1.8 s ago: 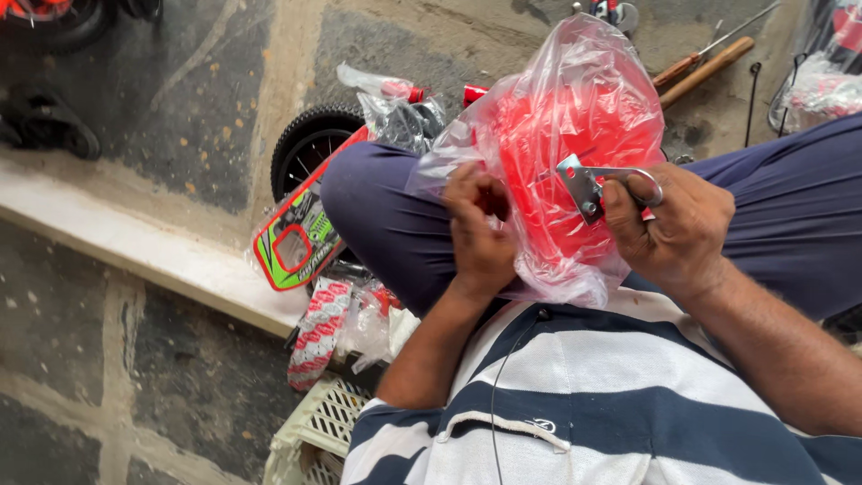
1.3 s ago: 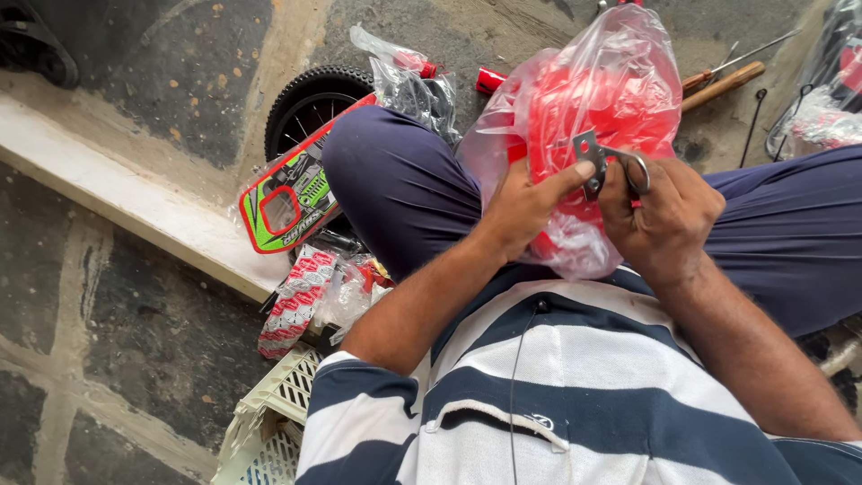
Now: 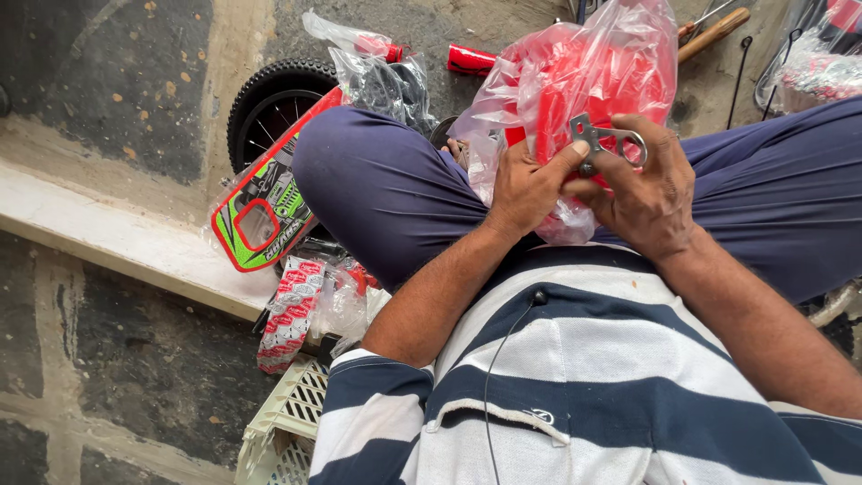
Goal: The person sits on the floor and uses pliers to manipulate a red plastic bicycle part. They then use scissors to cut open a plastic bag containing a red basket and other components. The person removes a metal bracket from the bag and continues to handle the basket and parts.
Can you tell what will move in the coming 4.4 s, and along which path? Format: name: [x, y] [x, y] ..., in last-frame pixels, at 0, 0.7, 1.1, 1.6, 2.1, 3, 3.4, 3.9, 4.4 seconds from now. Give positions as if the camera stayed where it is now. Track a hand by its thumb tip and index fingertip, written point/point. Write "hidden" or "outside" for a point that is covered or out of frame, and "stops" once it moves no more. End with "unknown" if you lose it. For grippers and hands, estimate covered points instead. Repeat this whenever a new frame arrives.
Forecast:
red basket in clear plastic bag: [582, 105] [591, 97] [597, 100] [592, 105] [590, 100] [581, 105] [579, 105] [575, 99] [537, 70]
metal bracket with ring: [603, 143] [610, 150] [615, 151] [612, 149] [611, 147] [607, 144] [607, 143] [603, 142] [585, 97]
left hand: [579, 148]/[583, 151] [584, 146]/[588, 147] [589, 150]/[590, 153] [588, 147]/[590, 144] [584, 148]/[586, 149] [582, 143]/[584, 146] [581, 142]/[583, 143] [577, 142]/[577, 142] [558, 87]/[545, 85]
right hand: [576, 182]/[597, 162] [580, 180]/[593, 162] [575, 177]/[597, 165] [578, 179]/[595, 157] [575, 171]/[598, 159] [582, 168]/[590, 150] [583, 170]/[589, 150] [581, 169]/[587, 150] [626, 148]/[675, 108]

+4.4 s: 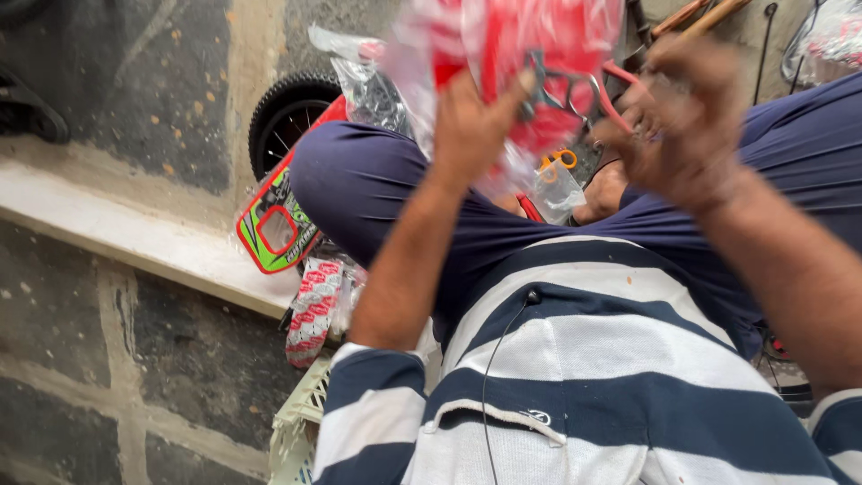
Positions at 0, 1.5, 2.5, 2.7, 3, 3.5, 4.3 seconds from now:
red basket in clear plastic bag: [512, 65] [530, 89] [542, 183] stops
metal bracket with ring: [558, 89] [550, 128] hidden hidden hidden hidden [561, 242]
small metal bolt: hidden hidden [502, 138] [505, 138] [506, 146] [510, 153] [520, 137]
small metal nut: hidden hidden [512, 138] [513, 137] [516, 149] [519, 150] [566, 116]
left hand: [526, 82]/[518, 80] [538, 108]/[519, 101] [503, 147]/[506, 132] [501, 149]/[503, 135] [498, 152]/[498, 139] [505, 154]/[508, 139] [513, 146]/[516, 138]
right hand: [600, 137]/[641, 94] outside/[642, 2] [520, 135]/[509, 125] [523, 123]/[507, 119] [520, 148]/[498, 132] [531, 146]/[507, 138] [570, 119]/[572, 107]

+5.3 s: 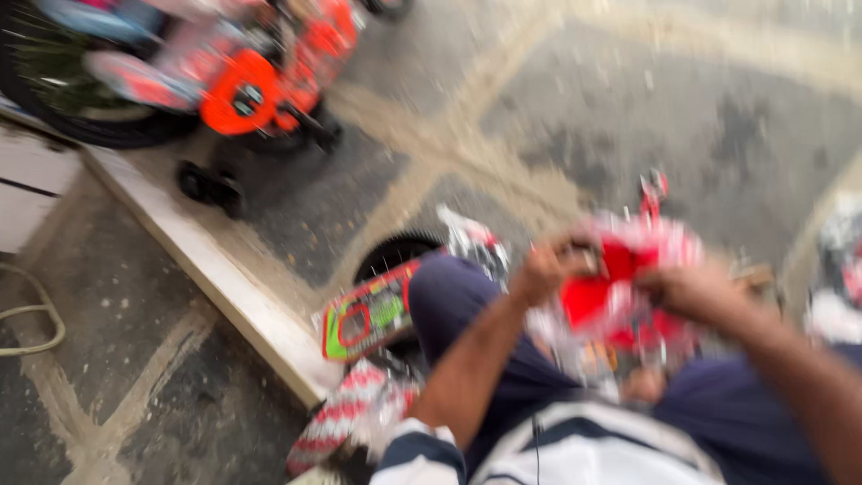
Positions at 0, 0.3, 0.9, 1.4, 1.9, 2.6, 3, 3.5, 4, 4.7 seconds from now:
red basket in clear plastic bag: [622, 290] [616, 305] [630, 314] [629, 315] [635, 313] [638, 299] [633, 303] [642, 300] [629, 296] [629, 296]
metal bracket with ring: [635, 356] [642, 349] [644, 392] [636, 387] [639, 392] [636, 373] [635, 356] [659, 364] [654, 354] [647, 355]
small metal nut: hidden hidden hidden hidden hidden hidden hidden [682, 344] [648, 329] [646, 334]
left hand: [587, 260]/[595, 246] [605, 302]/[617, 295] [634, 349]/[648, 344] [622, 337]/[636, 333] [623, 353]/[632, 346] [628, 370]/[644, 318] [631, 333]/[635, 318] [643, 341]/[642, 328] [643, 341]/[633, 328] [641, 345]/[633, 330]
right hand: [655, 298]/[635, 284] [656, 314]/[637, 288] [662, 343]/[651, 294] [699, 345]/[710, 320] [650, 385]/[653, 370] [652, 365]/[648, 350] [678, 336]/[671, 327] [688, 338]/[686, 335] [655, 336]/[657, 327] [654, 340]/[652, 332]

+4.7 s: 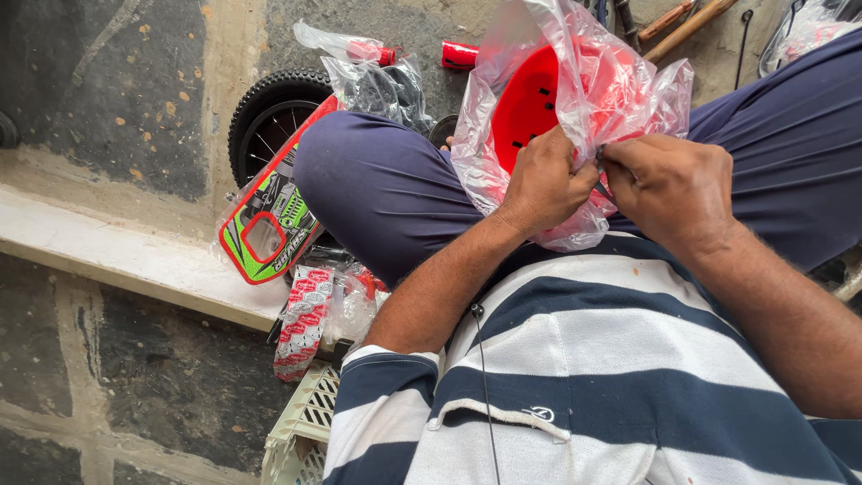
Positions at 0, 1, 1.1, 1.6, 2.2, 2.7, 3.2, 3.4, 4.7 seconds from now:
left hand: [593, 164]/[581, 146] [594, 167]/[593, 140] [594, 167]/[595, 137] [595, 168]/[598, 139] [597, 174]/[602, 142] [597, 174]/[602, 141] [597, 171]/[600, 138] [596, 173]/[597, 141] [591, 179]/[594, 149]
right hand: [610, 162]/[608, 152] [610, 167]/[615, 159] [609, 175]/[620, 168] [609, 169]/[623, 173] [614, 171]/[632, 178] [615, 181]/[633, 173] [622, 168]/[630, 165] [616, 177]/[635, 170] [611, 174]/[625, 178]

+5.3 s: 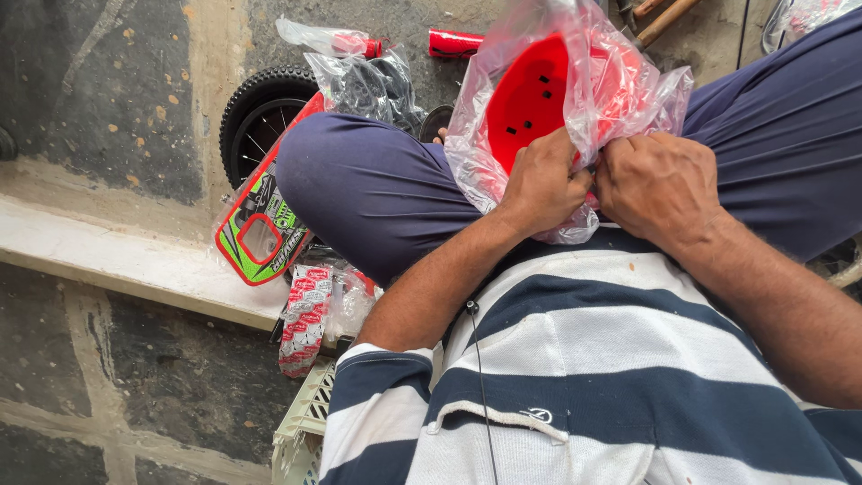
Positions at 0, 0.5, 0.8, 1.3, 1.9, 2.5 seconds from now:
red basket in clear plastic bag: [568, 101] [573, 99] [573, 99] [567, 98] [565, 100] [430, 45]
left hand: [584, 170]/[589, 139] [582, 165]/[583, 136] [582, 165]/[586, 139] [581, 164]/[581, 135] [578, 167]/[583, 139] [443, 36]/[449, 25]
right hand: [603, 166]/[622, 171] [609, 166]/[619, 162] [603, 158]/[620, 167] [607, 162]/[617, 163] [596, 151]/[615, 159] [559, 68]/[570, 56]

